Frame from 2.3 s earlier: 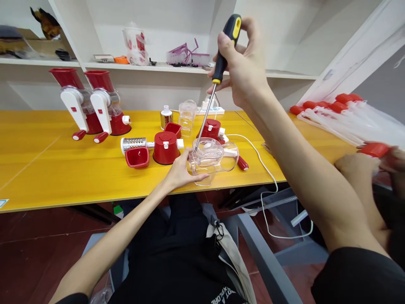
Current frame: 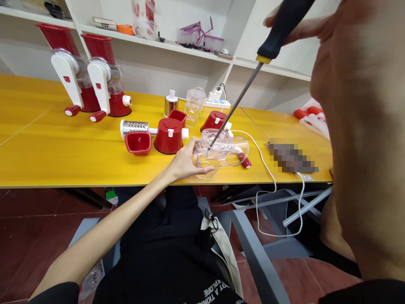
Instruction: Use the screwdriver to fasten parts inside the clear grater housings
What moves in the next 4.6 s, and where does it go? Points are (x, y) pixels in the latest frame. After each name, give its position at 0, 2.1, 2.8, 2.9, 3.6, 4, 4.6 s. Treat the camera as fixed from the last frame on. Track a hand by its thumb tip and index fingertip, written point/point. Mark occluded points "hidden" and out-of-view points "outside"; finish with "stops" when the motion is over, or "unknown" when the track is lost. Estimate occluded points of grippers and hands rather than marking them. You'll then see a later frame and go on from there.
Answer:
black and yellow screwdriver: hidden hidden hidden hidden hidden (271, 64) (280, 34)

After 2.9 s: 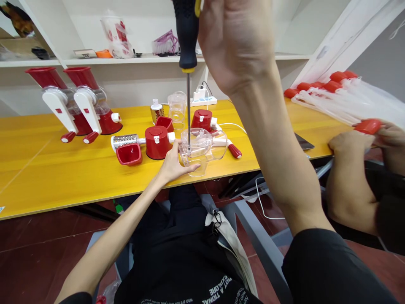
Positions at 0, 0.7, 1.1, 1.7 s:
black and yellow screwdriver: hidden hidden (201, 73) (197, 50)

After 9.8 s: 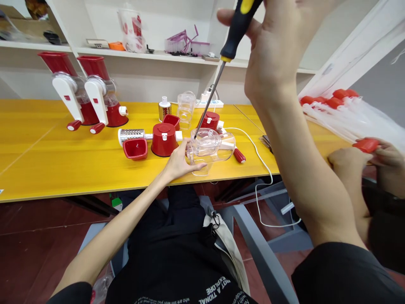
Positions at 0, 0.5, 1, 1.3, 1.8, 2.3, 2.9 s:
black and yellow screwdriver: hidden (211, 76) (217, 78) (220, 79) (227, 82) (230, 83) (228, 77)
left hand: (207, 165)/(195, 145) (207, 167)/(196, 145) (207, 166)/(196, 143) (206, 165)/(195, 141) (204, 166)/(194, 137) (205, 148)/(191, 135) (210, 155)/(200, 127)

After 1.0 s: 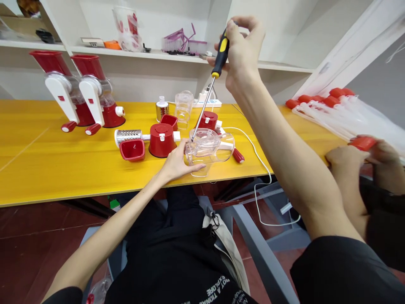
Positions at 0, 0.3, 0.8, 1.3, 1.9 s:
black and yellow screwdriver: (215, 78) (217, 78) (225, 81) (228, 83) (226, 77)
left hand: (206, 167)/(194, 144) (204, 166)/(193, 142) (203, 167)/(192, 138) (203, 149)/(189, 136) (209, 156)/(198, 128)
right hand: (229, 24)/(230, 19) (236, 24)/(237, 23) (254, 26)/(251, 31) (260, 30)/(255, 35) (258, 13)/(258, 12)

